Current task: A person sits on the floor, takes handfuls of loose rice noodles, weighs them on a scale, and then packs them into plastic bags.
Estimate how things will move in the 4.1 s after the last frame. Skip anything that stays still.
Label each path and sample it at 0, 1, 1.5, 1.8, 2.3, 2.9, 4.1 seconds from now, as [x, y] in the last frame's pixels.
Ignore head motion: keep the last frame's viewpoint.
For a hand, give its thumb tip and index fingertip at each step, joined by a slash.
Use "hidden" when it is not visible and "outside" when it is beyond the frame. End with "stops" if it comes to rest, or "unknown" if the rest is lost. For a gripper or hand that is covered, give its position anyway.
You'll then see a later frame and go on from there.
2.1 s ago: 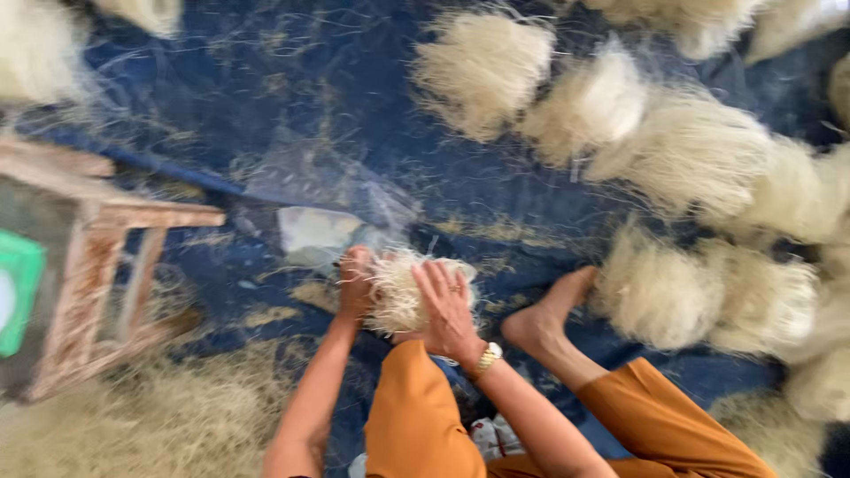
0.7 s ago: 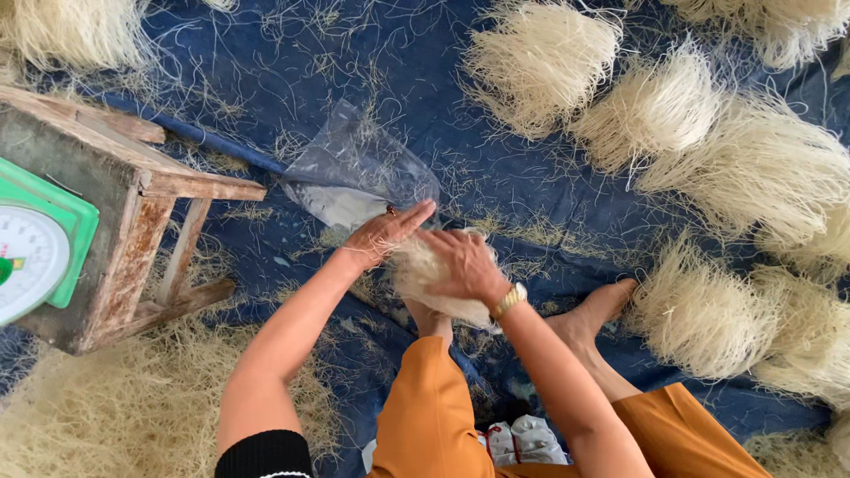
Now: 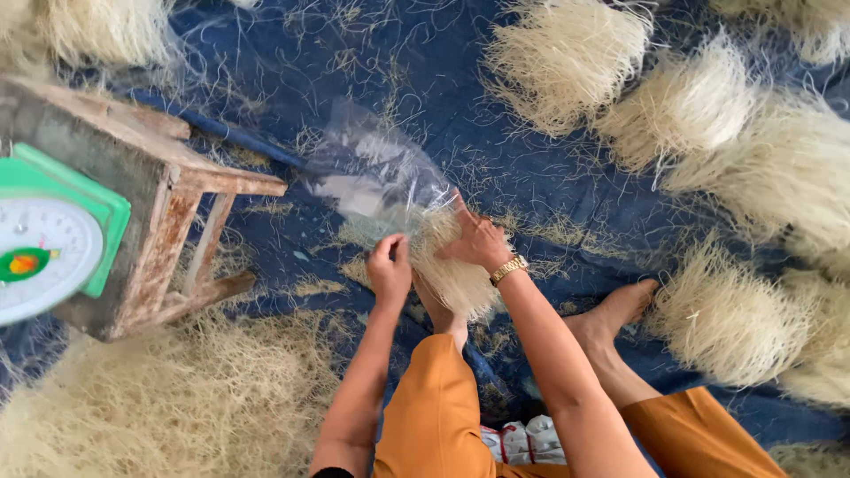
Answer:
bundle of rice noodles: [454, 262] [456, 267] [460, 261] [454, 254] [456, 245] [456, 244] [450, 237]
clear plastic bag: [382, 177] [375, 211] [369, 202] [369, 203] [371, 198] [393, 169] [391, 210]
left hand: [403, 245]/[403, 241] [422, 279]/[405, 289] [424, 259]/[420, 267] [428, 261]/[423, 266] [424, 255]/[421, 249] [467, 240]/[462, 233] [462, 291]/[431, 263]
right hand: [437, 265]/[455, 199] [434, 261]/[449, 221] [439, 251]/[455, 228] [449, 274]/[480, 209] [438, 280]/[469, 209] [455, 276]/[461, 230] [460, 259]/[486, 219]

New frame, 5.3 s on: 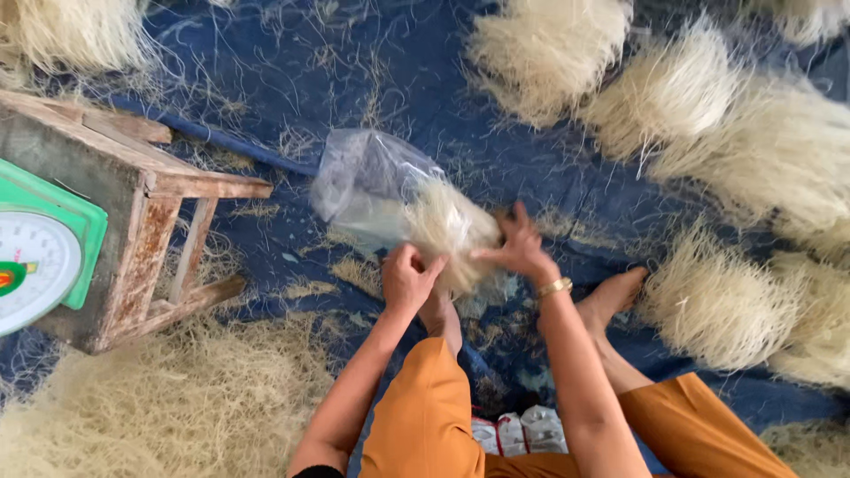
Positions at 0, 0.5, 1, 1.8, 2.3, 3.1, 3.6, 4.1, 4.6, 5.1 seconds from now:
bundle of rice noodles: [449, 231] [457, 222] [444, 231] [436, 237] [419, 224] [412, 224] [409, 224] [416, 229] [391, 226] [455, 228]
clear plastic bag: [385, 197] [394, 190] [393, 195] [386, 195] [395, 195] [383, 195] [369, 208] [379, 198] [366, 190] [427, 209]
left hand: [450, 266]/[420, 272] [445, 273]/[428, 250] [416, 250]/[409, 222] [411, 249]/[399, 240] [477, 224]/[467, 237] [406, 270]/[411, 268] [444, 272]/[444, 290] [416, 271]/[409, 273] [394, 243]/[397, 231] [430, 262]/[428, 258]
right hand: [469, 265]/[493, 217] [457, 281]/[491, 229] [405, 301]/[407, 266] [424, 282]/[429, 234] [427, 284]/[433, 255] [421, 288]/[431, 230] [453, 245]/[457, 224] [474, 227]/[473, 232] [423, 270]/[421, 246] [460, 278]/[505, 229]

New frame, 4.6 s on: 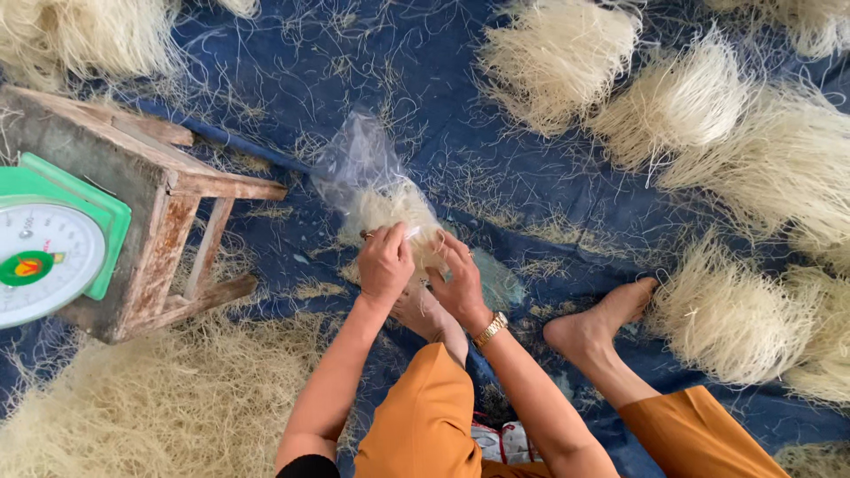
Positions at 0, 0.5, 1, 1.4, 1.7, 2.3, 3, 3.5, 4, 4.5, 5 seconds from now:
bundle of rice noodles: [401, 226] [465, 229] [435, 246] [421, 239] [445, 255] [472, 307] [521, 309] [490, 297] [465, 278] [442, 277] [443, 292]
clear plastic bag: [379, 190] [438, 209] [425, 232] [417, 229] [433, 240] [475, 300] [521, 309] [491, 298] [472, 265] [444, 270] [444, 285]
left hand: [403, 243]/[407, 230] [438, 263]/[437, 258] [410, 278]/[415, 277] [430, 291]/[434, 292] [421, 240]/[423, 243] [473, 264]/[456, 257] [454, 283]/[468, 277] [437, 270]/[440, 274] [437, 264]/[465, 259] [391, 264]/[399, 266] [393, 285]/[413, 259]
right hand: [431, 271]/[430, 246] [468, 279]/[514, 231] [427, 287]/[451, 263] [434, 288]/[436, 254] [483, 284]/[469, 258] [540, 309]/[551, 305] [614, 305]/[612, 307] [560, 297]/[560, 291] [526, 287]/[505, 276] [529, 285]/[513, 286] [509, 294]/[494, 297]

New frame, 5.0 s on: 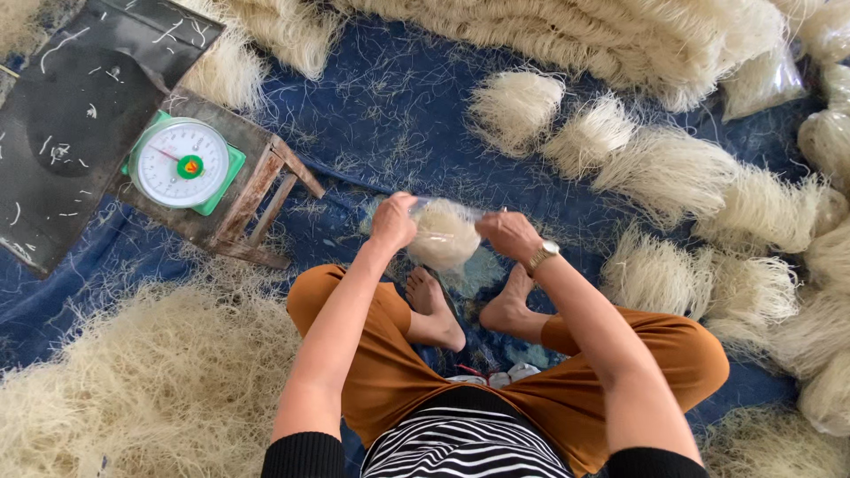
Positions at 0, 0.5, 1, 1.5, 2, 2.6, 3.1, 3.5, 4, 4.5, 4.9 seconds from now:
bundle of rice noodles: [444, 234] [462, 222] [459, 240] [491, 248] [492, 239] [501, 263] [502, 268] [488, 247] [491, 246] [497, 241] [478, 249]
clear plastic bag: [445, 228] [462, 220] [460, 237] [509, 248] [509, 238] [517, 265] [519, 268] [505, 249] [504, 249] [506, 247] [490, 253]
left hand: [410, 225]/[424, 210] [420, 192]/[430, 197] [426, 208]/[434, 212] [571, 259]/[570, 222] [538, 273]/[537, 270] [517, 267]/[509, 256] [489, 251]/[475, 233] [560, 313]/[526, 259] [548, 288]/[542, 301] [543, 272]/[541, 281] [556, 255]/[555, 257]
right hand: [490, 235]/[479, 239] [515, 255]/[494, 249] [509, 269]/[502, 275] [542, 308]/[543, 310] [538, 277]/[524, 274] [507, 310]/[496, 295] [505, 292]/[505, 273] [502, 282]/[495, 252] [496, 270]/[487, 247] [493, 253]/[502, 230] [517, 231]/[521, 246]

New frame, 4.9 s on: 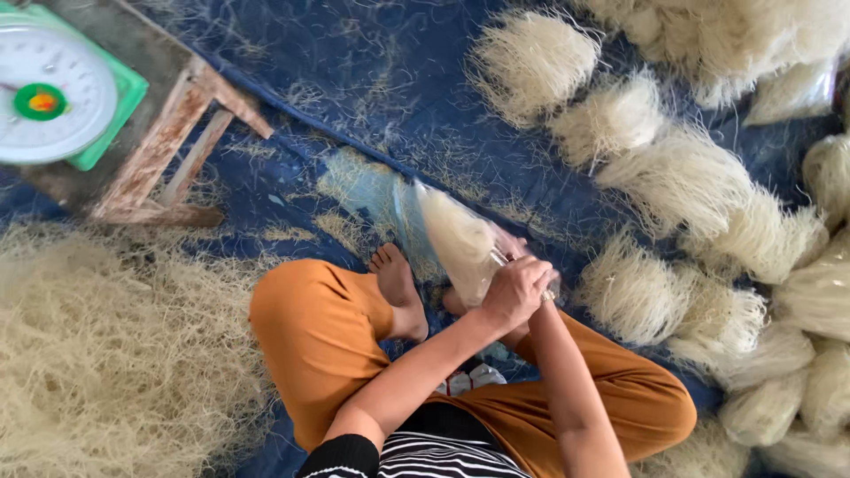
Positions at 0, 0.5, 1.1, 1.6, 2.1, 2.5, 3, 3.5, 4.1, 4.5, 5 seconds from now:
bundle of rice noodles: [462, 243] [500, 234] [481, 244] [481, 242] [500, 238] [498, 249] [499, 254] [497, 249] [498, 228] [498, 229] [467, 264]
clear plastic bag: [475, 250] [520, 248] [497, 253] [494, 254] [505, 250] [508, 264] [506, 263] [514, 255] [517, 240] [519, 241] [482, 272]
left hand: [557, 279]/[554, 278] [515, 246]/[508, 221] [557, 324]/[541, 264] [555, 291]/[556, 282] [552, 298]/[553, 287] [465, 222]/[472, 220] [493, 237]/[480, 233] [476, 235]/[476, 243] [511, 274]/[491, 232] [493, 214]/[455, 178] [468, 228]/[455, 206]
right hand: [508, 222]/[507, 238] [540, 254]/[525, 258] [511, 295]/[517, 290] [490, 289]/[510, 271] [490, 284]/[528, 252] [487, 291]/[493, 269] [490, 306]/[493, 274] [505, 270]/[506, 246] [531, 251]/[534, 247] [522, 247]/[528, 227] [494, 302]/[479, 262]

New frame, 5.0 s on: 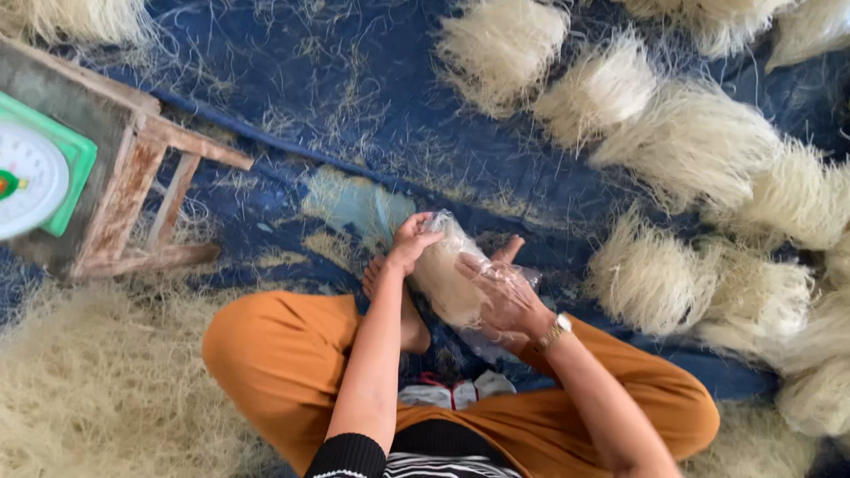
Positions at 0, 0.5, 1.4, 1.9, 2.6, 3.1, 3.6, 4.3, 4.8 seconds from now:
bundle of rice noodles: [450, 274] [450, 276] [453, 276] [446, 261] [440, 250] [443, 244] [449, 236] [451, 206] [439, 251]
clear plastic bag: [467, 280] [462, 276] [459, 277] [456, 271] [459, 257] [448, 243] [449, 213] [452, 208] [442, 250]
left hand: [448, 235]/[434, 214] [462, 269]/[447, 275] [453, 278]/[452, 269] [477, 293]/[453, 267] [466, 297]/[469, 300] [412, 242]/[412, 246] [381, 209]/[395, 213] [370, 188]/[377, 196] [405, 287]/[412, 240]
right hand: [482, 310]/[458, 271] [479, 321]/[463, 268] [457, 295]/[466, 265] [471, 251]/[479, 257] [467, 274]/[462, 261] [484, 239]/[490, 230] [526, 226]/[545, 249] [520, 180]/[542, 199] [496, 208]/[499, 219]

